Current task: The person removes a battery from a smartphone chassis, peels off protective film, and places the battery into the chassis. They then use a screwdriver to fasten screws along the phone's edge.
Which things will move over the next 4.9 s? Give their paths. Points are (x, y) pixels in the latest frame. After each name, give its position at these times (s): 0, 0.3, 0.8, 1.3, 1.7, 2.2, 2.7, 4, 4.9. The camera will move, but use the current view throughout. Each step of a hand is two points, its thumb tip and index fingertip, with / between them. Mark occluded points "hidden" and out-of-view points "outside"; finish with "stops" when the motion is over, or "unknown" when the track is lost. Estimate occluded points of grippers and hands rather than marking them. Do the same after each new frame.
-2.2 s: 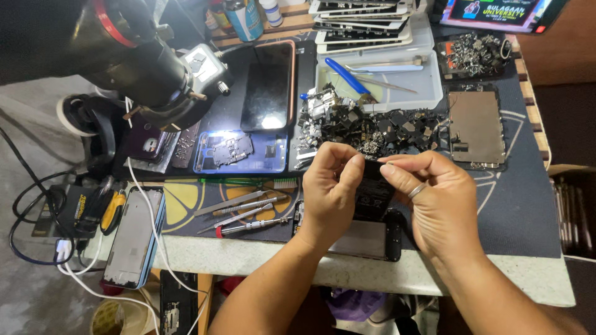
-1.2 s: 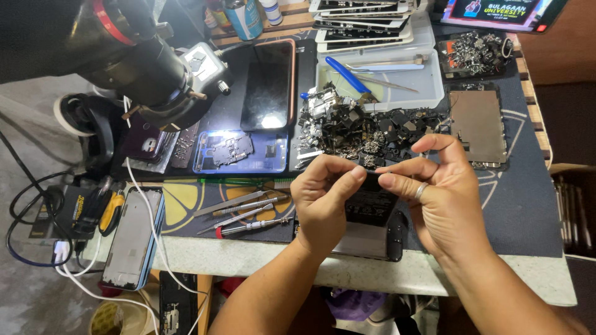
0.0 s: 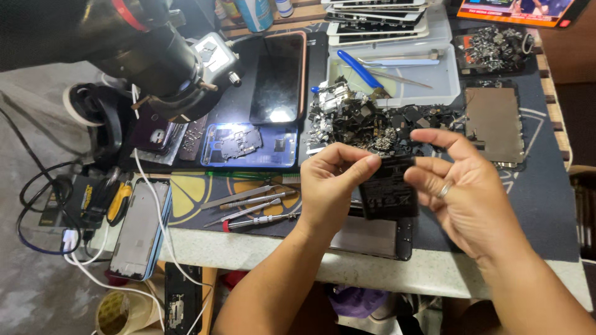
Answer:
black phone battery: (387, 188) (400, 187) (402, 191) (249, 150) (250, 149) (258, 149) stops
black and silver phone chassis: (359, 233) (359, 233) (359, 233) (359, 233) (355, 228) (356, 227) (345, 191) (363, 222) (375, 231)
left hand: (374, 163)/(370, 161) (377, 163)/(375, 160) (383, 171)/(382, 168) (229, 143)/(214, 141) (232, 141)/(222, 148) (300, 210)/(296, 213) (352, 260)/(346, 238) (310, 238)/(310, 229) (310, 243)/(312, 233)
right hand: (412, 171)/(416, 144) (409, 182)/(416, 179) (410, 186)/(416, 179) (427, 178)/(422, 165) (392, 262)/(390, 198) (387, 250)/(390, 216) (360, 244)/(363, 212) (391, 253)/(380, 207) (340, 223)/(340, 213)

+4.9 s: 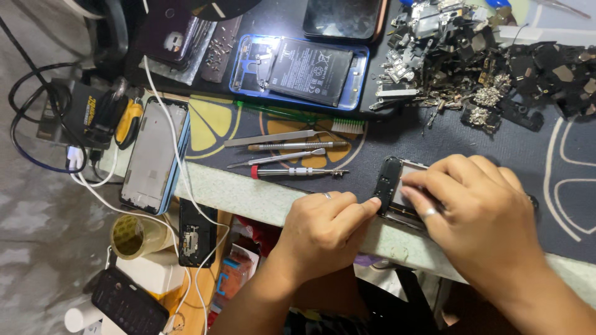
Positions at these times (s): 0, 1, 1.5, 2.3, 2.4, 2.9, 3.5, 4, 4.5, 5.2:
black and silver phone chassis: (449, 197) (449, 197) (449, 197) (449, 197) (449, 197) (449, 197) (446, 214) (434, 205) (432, 203) (438, 201)
left hand: (369, 216)/(375, 206) (368, 216)/(375, 207) (371, 216)/(376, 206) (383, 221)/(378, 213) (383, 222)/(377, 216) (389, 222)/(378, 223) (371, 219)/(360, 190) (360, 201)/(350, 194) stops
right hand: (413, 197)/(416, 184) (399, 191)/(410, 184) (446, 222)/(450, 213) (349, 325)/(356, 318) (348, 328)/(358, 320) (490, 270)/(550, 202) (524, 242)/(566, 202) (516, 222)/(524, 208) (498, 213)/(477, 197) (504, 205)/(476, 195)

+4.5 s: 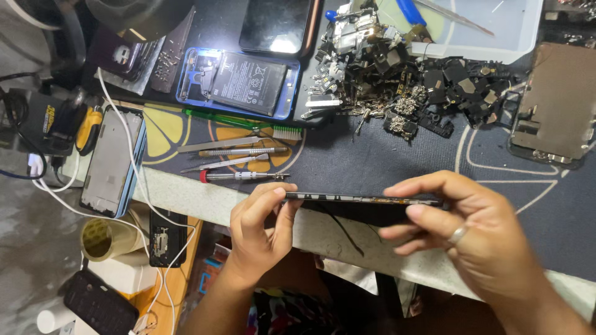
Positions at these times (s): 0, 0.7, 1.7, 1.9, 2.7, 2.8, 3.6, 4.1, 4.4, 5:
black and silver phone chassis: (365, 198) (365, 197) (364, 197) (363, 197) (363, 198) (363, 198) (364, 199) (373, 207) (375, 208) (376, 188)
left hand: (296, 196)/(276, 189) (294, 197)/(276, 192) (293, 196)/(275, 192) (294, 196)/(275, 190) (295, 195)/(275, 191) (295, 195)/(275, 191) (295, 196)/(277, 192) (302, 207)/(286, 184) (312, 210)/(301, 167) (247, 184)/(242, 175)
right hand: (417, 207)/(402, 192) (416, 200)/(396, 191) (415, 199)/(396, 193) (413, 198)/(395, 193) (408, 202)/(394, 193) (403, 204)/(393, 194) (400, 206)/(396, 196) (410, 214)/(405, 194) (419, 207)/(429, 181) (346, 217)/(338, 174)

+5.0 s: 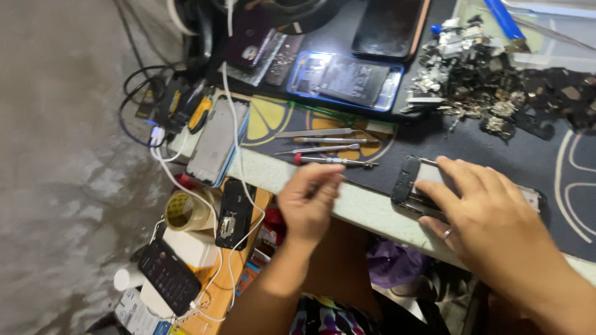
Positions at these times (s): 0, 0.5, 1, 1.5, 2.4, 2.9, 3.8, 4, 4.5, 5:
silver screwdriver with red cap: (335, 162) (331, 164) (364, 189) (383, 199) (416, 135) (423, 140) (440, 144) (439, 143) (433, 146) (437, 143)
left hand: (336, 176)/(334, 168) (306, 173)/(309, 158) (336, 189)/(345, 180) (368, 202)/(359, 183) (414, 141)/(405, 119) (417, 150)/(409, 129) (420, 150)/(437, 132) (421, 147)/(434, 130) (423, 147)/(431, 128) (426, 157)/(431, 131)
right hand: (424, 223)/(424, 180) (423, 223)/(424, 186) (419, 219)/(426, 179) (434, 213)/(434, 198) (423, 233)/(424, 177) (421, 231)/(424, 178) (427, 228)/(429, 176) stops

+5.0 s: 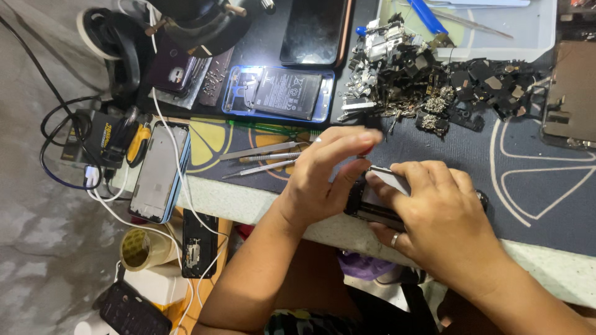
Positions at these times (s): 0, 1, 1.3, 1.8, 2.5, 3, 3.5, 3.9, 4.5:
silver screwdriver with red cap: (365, 152) (356, 153) (355, 153) (349, 149) (345, 144) (338, 141) (341, 144) (343, 146) (355, 147)
left hand: (363, 163)/(356, 141) (361, 159)/(353, 133) (361, 157)/(353, 133) (361, 155)/(349, 130) (359, 150)/(334, 118) (350, 147)/(303, 107) (354, 151)/(308, 110) (353, 153)/(324, 126) (365, 156)/(345, 131)
right hand: (382, 233)/(373, 182) (375, 232)/(373, 182) (374, 231)/(373, 181) (378, 233)/(372, 181) (380, 236)/(372, 182) (385, 195)/(390, 176) (380, 186)/(389, 182) (379, 227)/(385, 177) (380, 231)/(381, 177)

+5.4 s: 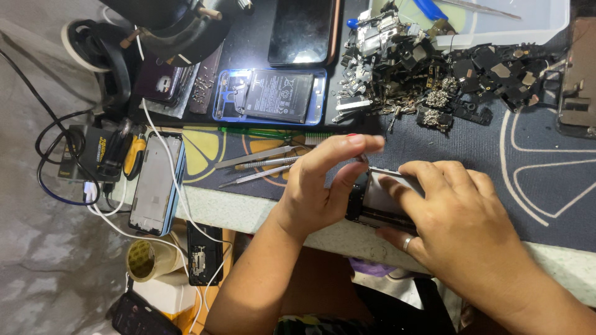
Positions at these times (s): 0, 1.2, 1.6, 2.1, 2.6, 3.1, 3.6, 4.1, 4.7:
silver screwdriver with red cap: (360, 155) (362, 157) (363, 157) (361, 159) (362, 159) (341, 150) (337, 147) (345, 151) (323, 154)
left hand: (364, 162)/(355, 143) (366, 160)/(356, 140) (368, 162)/(358, 144) (371, 163)/(359, 144) (372, 166)/(356, 140) (354, 154)/(313, 124) (345, 156)/(296, 114) (355, 161)/(310, 120) (336, 155)/(295, 130)
right hand: (387, 235)/(385, 180) (383, 236)/(386, 177) (383, 237)/(385, 178) (382, 237)/(385, 178) (382, 238)/(386, 179) (386, 235)/(388, 177) (400, 195)/(406, 187) (392, 193)/(409, 184) (380, 225)/(386, 171)

